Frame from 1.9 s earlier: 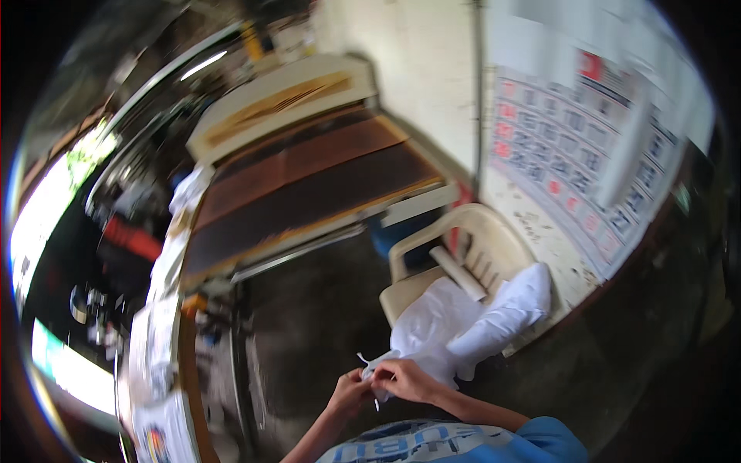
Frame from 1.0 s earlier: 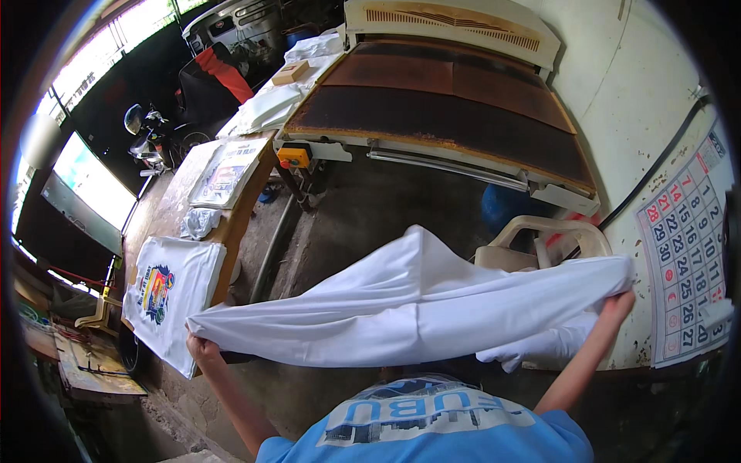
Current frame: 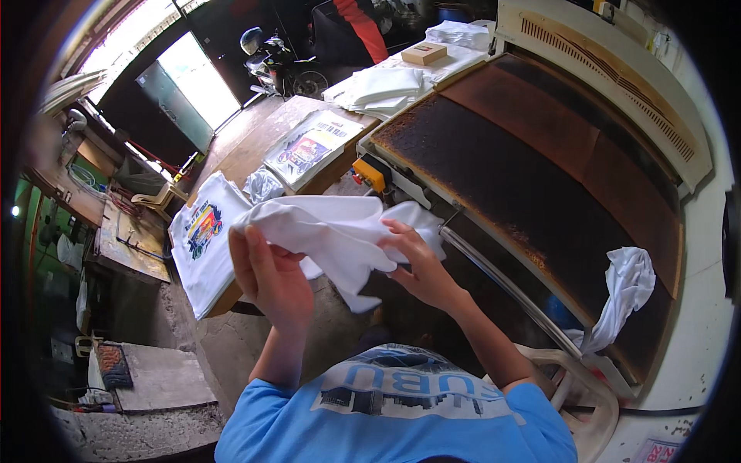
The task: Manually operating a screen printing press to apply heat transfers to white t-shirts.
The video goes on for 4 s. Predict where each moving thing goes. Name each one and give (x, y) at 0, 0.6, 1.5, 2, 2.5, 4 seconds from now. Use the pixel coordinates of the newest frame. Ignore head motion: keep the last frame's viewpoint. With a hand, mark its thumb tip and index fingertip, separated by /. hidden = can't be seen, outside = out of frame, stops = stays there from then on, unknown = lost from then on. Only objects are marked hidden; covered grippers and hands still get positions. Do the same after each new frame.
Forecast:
white t-shirt panel: (336, 237) (436, 148) (420, 147) (415, 81) (453, 61) (513, 104)
left hand: (244, 238)/(248, 223) (396, 111)/(397, 98) (355, 135)/(358, 141) (328, 31)/(333, 12) outside (434, 109)/(439, 107)
right hand: (389, 270)/(389, 236) (575, 153)/(574, 154) (501, 205)/(496, 208) (570, 153)/(562, 142) (644, 85)/(636, 75) (564, 187)/(566, 192)

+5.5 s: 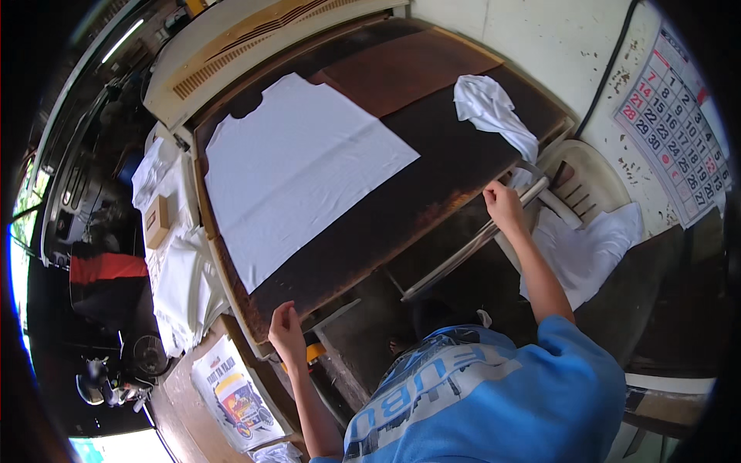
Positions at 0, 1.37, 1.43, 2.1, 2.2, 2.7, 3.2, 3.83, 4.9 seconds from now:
white t-shirt panel: (492, 112) (515, 74) (511, 76) (470, 83) (471, 96) (472, 53) (410, 46) (410, 62) (439, 80)
left hand: (290, 311)/(290, 306) (432, 36)/(436, 38) (447, 51)/(443, 55) (373, 42)/(368, 46) (351, 30)/(344, 30) outside (309, 5)/outside (369, 90)/(353, 86) (421, 150)/(420, 149)
right hand: (487, 189)/(489, 190) (598, 62)/(587, 57) (586, 63)/(577, 57) (582, 31)/(565, 20) (582, 28)/(567, 19) outside outside (473, 33)/(473, 38) (520, 87)/(528, 89)

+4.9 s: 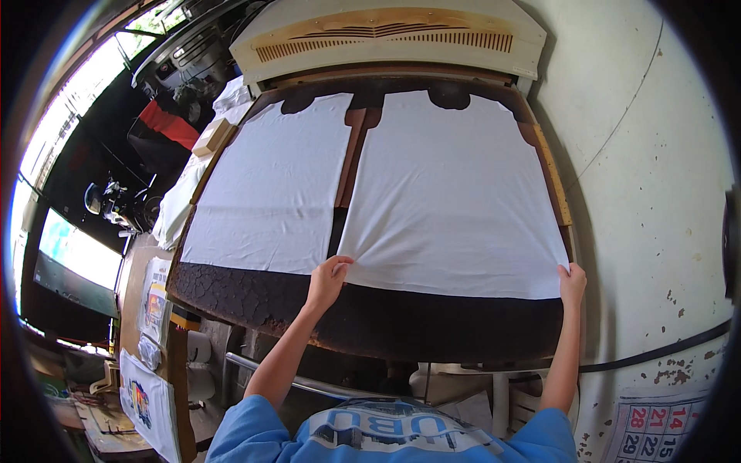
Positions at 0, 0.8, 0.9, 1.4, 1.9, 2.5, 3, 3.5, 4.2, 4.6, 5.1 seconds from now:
white t-shirt panel: (454, 197) (441, 186) stops
printed transfer paper sheet: (155, 299) (155, 299) (155, 299) (155, 299) (151, 303) (143, 293) (124, 252) (171, 148) (276, 165) stops
left hand: (343, 266)/(349, 263) (210, 388)/(212, 382) (201, 406)/(203, 401) (170, 365)/(170, 361) (168, 336)/(164, 330) (141, 311)/(139, 312) (90, 267)/(92, 263) (126, 169)/(129, 165) (233, 194)/(234, 192) stops
right hand: (562, 267)/(569, 275) (365, 300)/(364, 296) (307, 310)/(306, 306) (243, 285)/(244, 282) (79, 373)/(63, 374) (138, 316)/(142, 317) (157, 250)/(149, 250) (178, 149)/(190, 120) (318, 179)/(331, 170) (316, 179)/(326, 166) (319, 179)/(324, 169)

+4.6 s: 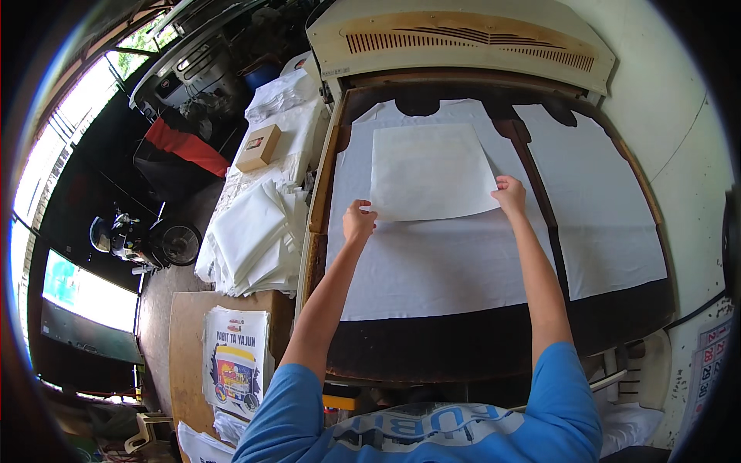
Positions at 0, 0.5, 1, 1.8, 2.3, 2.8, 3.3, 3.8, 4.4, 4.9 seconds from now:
printed transfer paper sheet: (236, 360) (236, 360) (236, 360) (236, 360) (238, 365) (229, 370) outside (640, 436) (705, 242) (623, 163)
left hand: (374, 216)/(370, 206) (372, 216)/(369, 207) (374, 225)/(372, 217) (293, 283)/(284, 272) (272, 400)/(264, 390) (233, 391)/(232, 389) outside (588, 429)/(580, 428) (685, 234)/(700, 204) (585, 205)/(580, 189)
right hand: (493, 193)/(498, 179) (491, 193)/(494, 182) (496, 204)/(503, 205) (516, 218)/(521, 220) (489, 323)/(491, 325) (478, 380)/(478, 378) outside (624, 418)/(597, 412) unknown

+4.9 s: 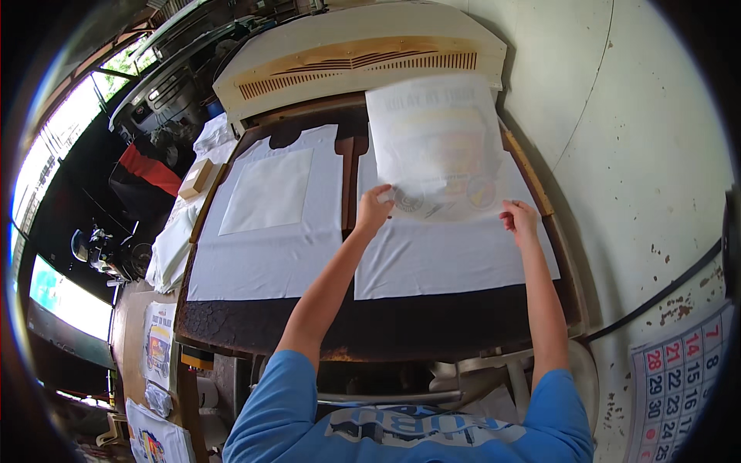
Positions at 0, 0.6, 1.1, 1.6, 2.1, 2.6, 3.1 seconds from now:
printed transfer paper sheet: (434, 148) (444, 174) (444, 174) (444, 174) (443, 174) (437, 174) (437, 174)
left hand: (393, 204)/(391, 189) (397, 208)/(389, 196) (398, 207)/(392, 195) (394, 206)/(392, 194) (401, 213)/(401, 203) (362, 294)/(366, 282) (287, 374)/(287, 368)
right hand: (506, 202)/(505, 206) (498, 200)/(500, 199) (500, 197)/(502, 193) (497, 199)/(502, 196) (503, 206)/(502, 203) (499, 263)/(496, 256) (441, 367)/(439, 361)

